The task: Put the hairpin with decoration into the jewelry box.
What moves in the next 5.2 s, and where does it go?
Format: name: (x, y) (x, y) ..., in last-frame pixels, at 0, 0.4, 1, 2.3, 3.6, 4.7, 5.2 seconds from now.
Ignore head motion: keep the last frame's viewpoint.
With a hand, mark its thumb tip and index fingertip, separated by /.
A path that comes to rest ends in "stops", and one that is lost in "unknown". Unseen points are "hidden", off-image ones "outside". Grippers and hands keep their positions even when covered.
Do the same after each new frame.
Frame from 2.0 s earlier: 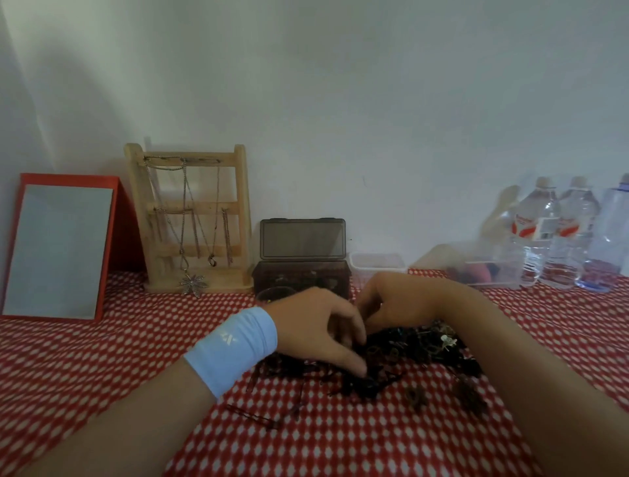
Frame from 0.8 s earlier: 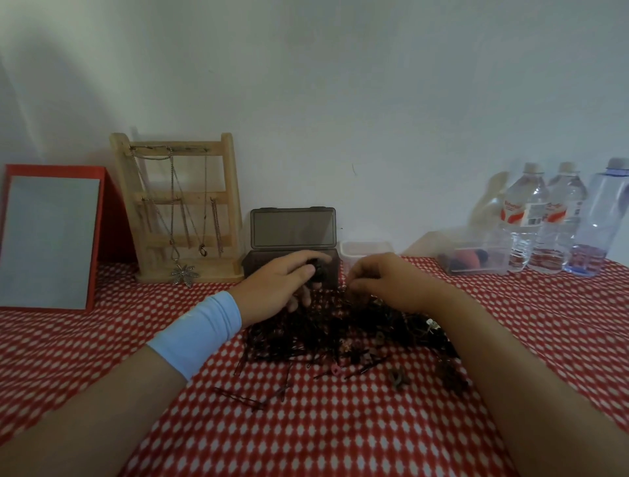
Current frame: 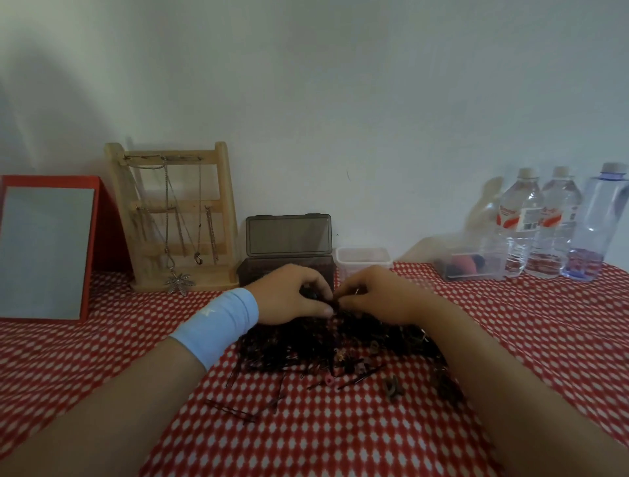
left hand: (335, 308)/(334, 299) (317, 243)/(309, 259) (285, 262)/(287, 242) (370, 312)/(381, 315) (373, 273)/(381, 261) (302, 255)/(305, 246) (367, 315)/(368, 309)
right hand: (337, 301)/(327, 299) (312, 261)/(309, 251) (305, 255)/(298, 244) (394, 278)/(386, 273) (382, 266)/(377, 275) (336, 250)/(327, 249) (404, 300)/(383, 294)

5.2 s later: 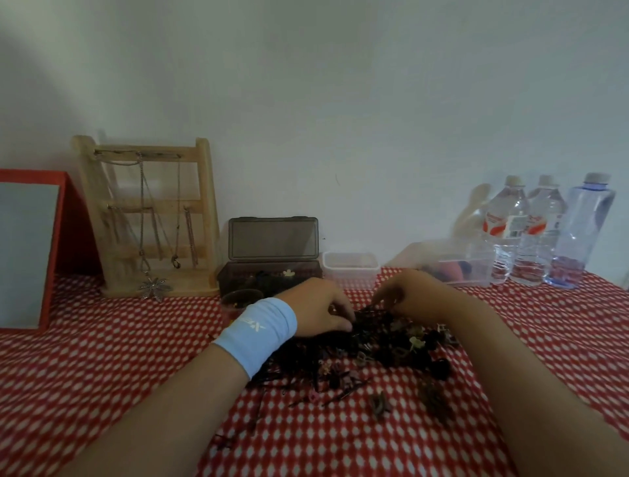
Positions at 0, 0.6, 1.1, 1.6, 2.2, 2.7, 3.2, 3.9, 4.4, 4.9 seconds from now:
left hand: (354, 325)/(356, 318) (338, 348)/(339, 336) (319, 298)/(324, 305) (258, 260)/(265, 250) (324, 304)/(325, 301) (342, 348)/(343, 346) (343, 353)/(350, 349) (328, 366)/(335, 359) (308, 320)/(307, 313) (306, 345)/(312, 339)
right hand: (392, 308)/(371, 301) (371, 302)/(353, 306) (347, 321)/(333, 323) (292, 265)/(296, 256) (333, 307)/(323, 306) (345, 324)/(333, 321) (349, 344)/(342, 336) (348, 349)/(342, 342) (348, 311)/(334, 303) (330, 362)/(319, 356)

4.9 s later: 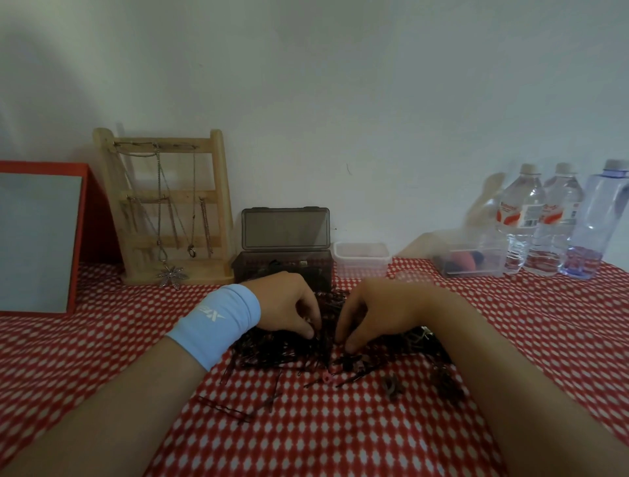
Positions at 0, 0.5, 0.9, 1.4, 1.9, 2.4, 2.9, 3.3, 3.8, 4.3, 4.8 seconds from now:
pink decorated hairpin: (328, 378) (328, 378) (328, 378) (328, 378) (328, 378) (334, 381) (337, 345) hidden hidden hidden hidden
left hand: (319, 330)/(324, 325) (294, 289)/(297, 290) (254, 276)/(262, 271) (262, 284)/(260, 269) (286, 289)/(287, 274) (346, 379)/(346, 366) (342, 344)/(344, 338) (347, 351)/(354, 343) (259, 280)/(263, 272) (312, 292)/(318, 288) (409, 384)/(411, 374)
right hand: (342, 346)/(332, 341) (331, 337)/(324, 331) (283, 281)/(286, 280) (299, 244)/(284, 246) (307, 269)/(296, 269) (354, 368)/(346, 358) (361, 343)/(348, 337) (360, 350)/(354, 343) (266, 272)/(269, 269) (325, 279)/(318, 278) (430, 319)/(410, 321)

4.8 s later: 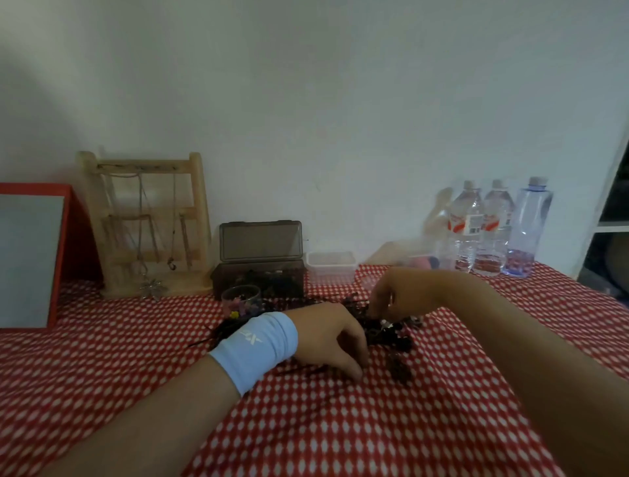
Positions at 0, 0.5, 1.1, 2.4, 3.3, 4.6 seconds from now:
black rose hairpin: (404, 344) (404, 344) (404, 344) (404, 344) (404, 344) (382, 338)
left hand: (366, 369)/(369, 361) (373, 331)/(377, 323) (366, 320)/(367, 319) (297, 251)/(304, 247) (393, 306)/(397, 304) (345, 274)/(361, 276)
right hand: (388, 315)/(370, 317) (377, 313)/(378, 312) (379, 319)/(366, 311) (322, 249)/(313, 245) (404, 292)/(393, 284) (387, 333)/(381, 325)

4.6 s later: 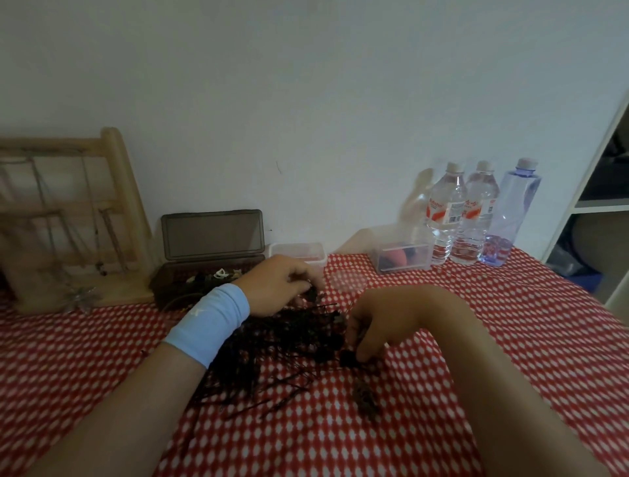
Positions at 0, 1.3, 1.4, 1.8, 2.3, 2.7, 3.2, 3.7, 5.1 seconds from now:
black rose hairpin: (349, 358) (347, 358) (347, 358) (347, 358) (347, 358) (347, 358) (347, 358) (347, 358) (335, 344)
left hand: (309, 283)/(327, 287) (296, 287)/(302, 286) (310, 310)/(316, 308) (306, 314)/(317, 313) (336, 340)/(340, 334) (330, 307)/(329, 301) (309, 293)/(309, 302) (330, 332)/(337, 334) (333, 349)/(345, 337)
right hand: (355, 355)/(348, 346) (318, 303)/(304, 299) (334, 320)/(318, 311) (335, 301)/(314, 306) (345, 318)/(332, 313) (337, 310)/(330, 310) (331, 315)/(313, 320) (335, 314)/(323, 310) (360, 414)/(345, 391)

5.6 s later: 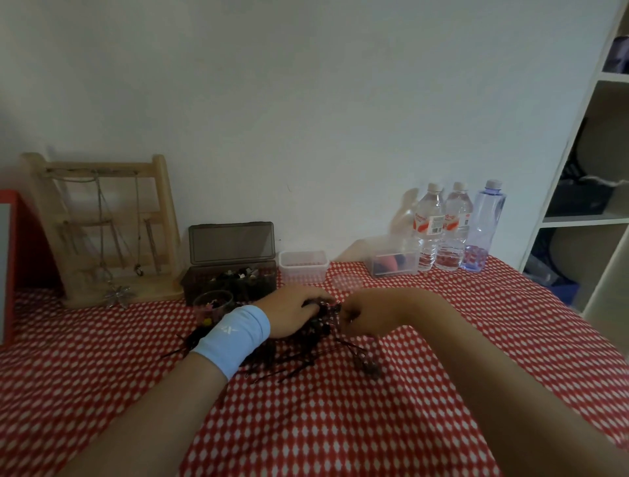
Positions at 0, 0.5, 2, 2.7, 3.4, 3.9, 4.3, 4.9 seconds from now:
left hand: (318, 302)/(336, 299) (328, 319)/(341, 317) (231, 282)/(228, 267) (306, 311)/(308, 310) (310, 314)/(314, 311) (318, 320)/(319, 310) (308, 311)/(319, 315) (298, 302)/(298, 296)
right hand: (341, 333)/(341, 333) (355, 361)/(350, 352) (240, 280)/(226, 271) (327, 311)/(317, 305) (323, 310)/(316, 305) (321, 310)/(317, 307) (330, 297)/(319, 302) (317, 306)/(306, 291)

